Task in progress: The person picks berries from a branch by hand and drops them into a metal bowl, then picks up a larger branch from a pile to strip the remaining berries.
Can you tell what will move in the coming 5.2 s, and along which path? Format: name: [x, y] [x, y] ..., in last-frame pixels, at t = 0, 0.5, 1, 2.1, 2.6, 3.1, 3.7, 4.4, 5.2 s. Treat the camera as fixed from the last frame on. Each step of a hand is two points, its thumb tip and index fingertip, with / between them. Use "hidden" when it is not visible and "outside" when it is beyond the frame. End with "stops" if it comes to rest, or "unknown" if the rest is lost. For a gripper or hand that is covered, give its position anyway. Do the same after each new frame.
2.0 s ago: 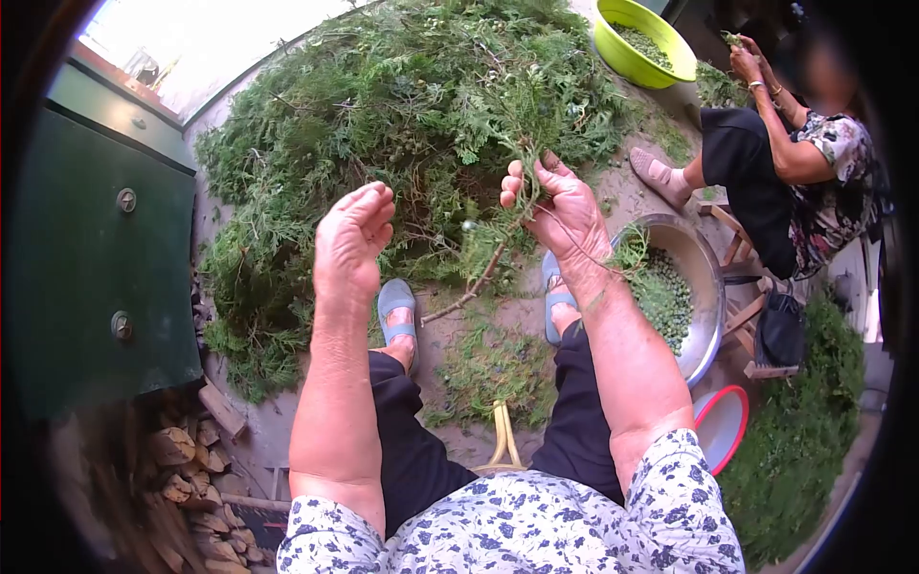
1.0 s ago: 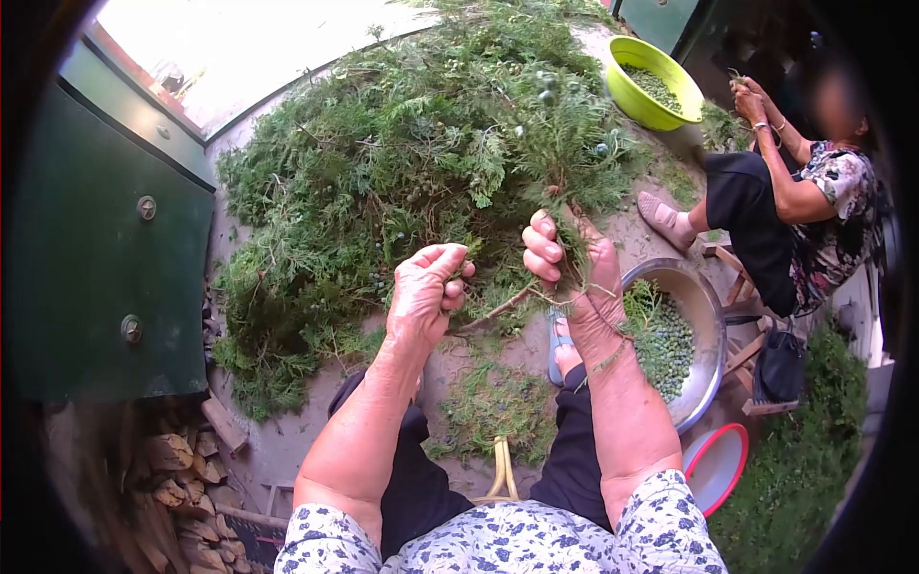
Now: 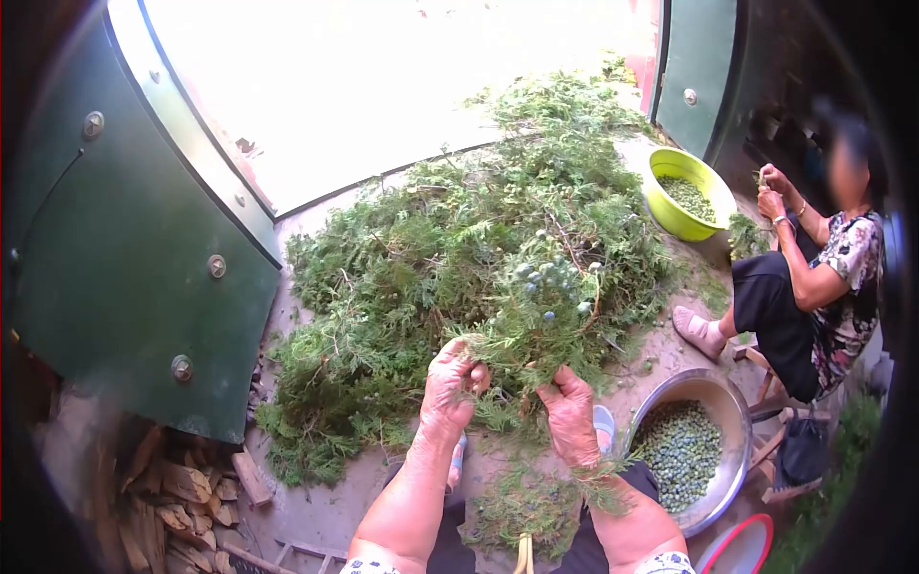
cypress branch with berries: [540, 327] [529, 334] [548, 331] [539, 333] [554, 332] [560, 334] [547, 336] [549, 338] [513, 366]
handful of blue-green berries: hidden hidden hidden hidden [470, 382] hidden hidden [437, 368] hidden
left hand: [471, 343]/[474, 336] [447, 336]/[451, 331] [439, 333]/[449, 338] [450, 328]/[478, 333] [483, 349]/[486, 340] [463, 341]/[473, 347] [491, 342]/[502, 338] [422, 328]/[440, 328] [502, 357]/[495, 348]
right hand: [536, 381]/[531, 368] [535, 386]/[530, 371] [540, 375]/[535, 359] [547, 373]/[538, 368] [549, 369]/[547, 363] [559, 371]/[555, 366] [556, 370]/[551, 367] [545, 383]/[543, 379] [515, 408]/[514, 410]

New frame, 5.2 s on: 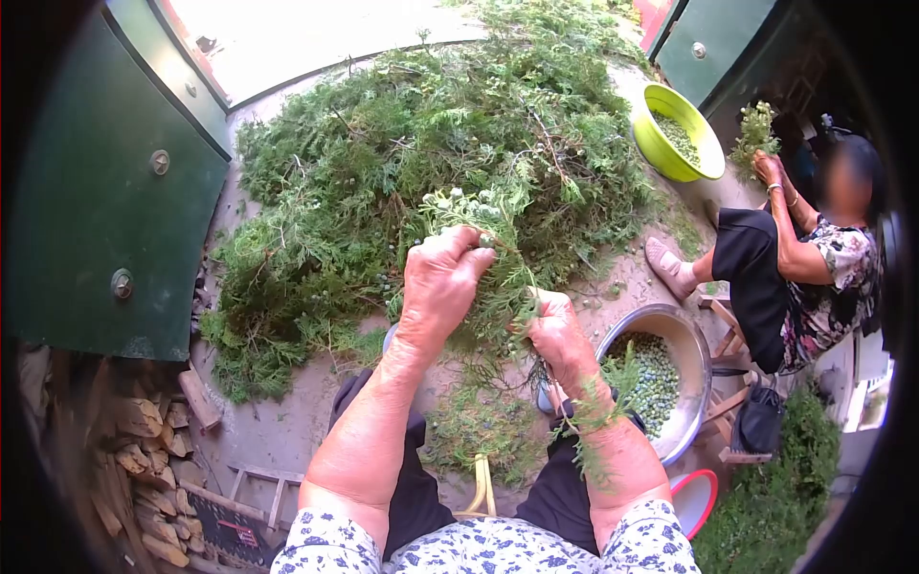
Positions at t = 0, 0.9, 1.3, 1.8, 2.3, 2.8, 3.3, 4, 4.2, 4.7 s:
cypress branch with berries: [503, 261] [500, 261] [494, 263] [518, 257] [525, 255] [539, 250] [536, 257] [536, 275] [547, 300] [560, 471]
handful of blue-green berries: hidden hidden hidden [421, 263] [438, 276] [397, 266] [396, 274] [394, 287] hidden hidden
left hand: [488, 248]/[481, 237] [462, 236]/[454, 215] [449, 236]/[437, 230] [420, 219]/[426, 230] [449, 230]/[450, 247] [389, 220]/[393, 227] [481, 236]/[483, 242] [387, 245]/[395, 242] [435, 306]/[439, 298] [504, 463]/[496, 450]
right hand: [502, 314]/[499, 316] [517, 307]/[513, 301] [534, 317]/[522, 297] [569, 311]/[553, 292] [564, 301]/[558, 288] [569, 306]/[561, 294] [556, 307]/[547, 300] [569, 337]/[563, 327] [587, 365]/[571, 344] [588, 524]/[578, 505]

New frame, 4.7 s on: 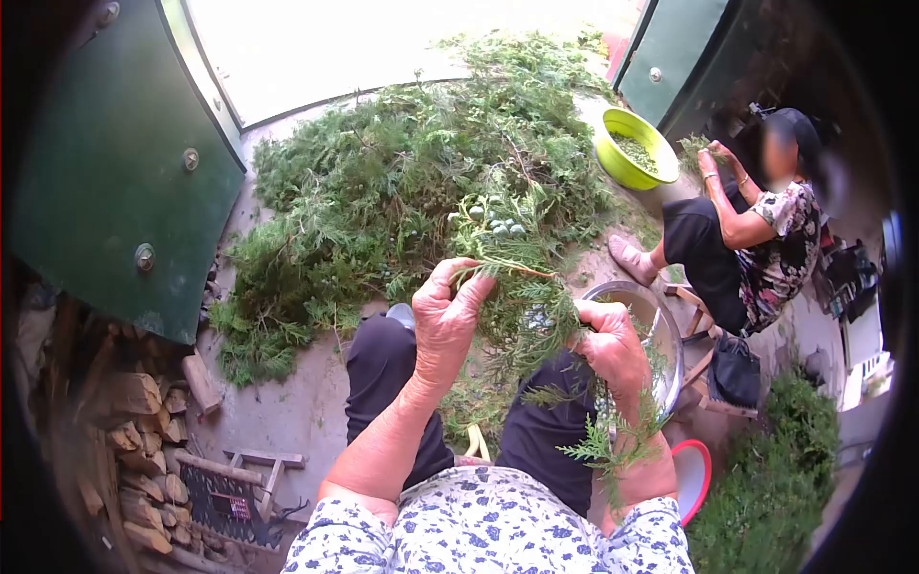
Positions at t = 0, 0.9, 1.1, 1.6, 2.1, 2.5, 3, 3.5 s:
cypress branch with berries: [526, 280] [571, 345] [578, 342] [620, 343] [661, 377] [706, 416] [652, 352] [689, 245]
handful of blue-green berries: hidden hidden hidden hidden [585, 328] [634, 312] hidden hidden
left hand: [488, 278]/[482, 270] [516, 333]/[513, 315] [540, 336]/[538, 309] [595, 334]/[592, 317] [599, 296]/[604, 300] [637, 270]/[643, 286] [648, 286]/[645, 291] [649, 264]/[650, 267]
right hand: [558, 332]/[547, 319] [590, 398]/[577, 386] [601, 392]/[589, 382] [631, 390]/[622, 375] [660, 422]/[659, 411] [682, 444]/[683, 441] [656, 371]/[651, 376] [689, 250]/[681, 257]

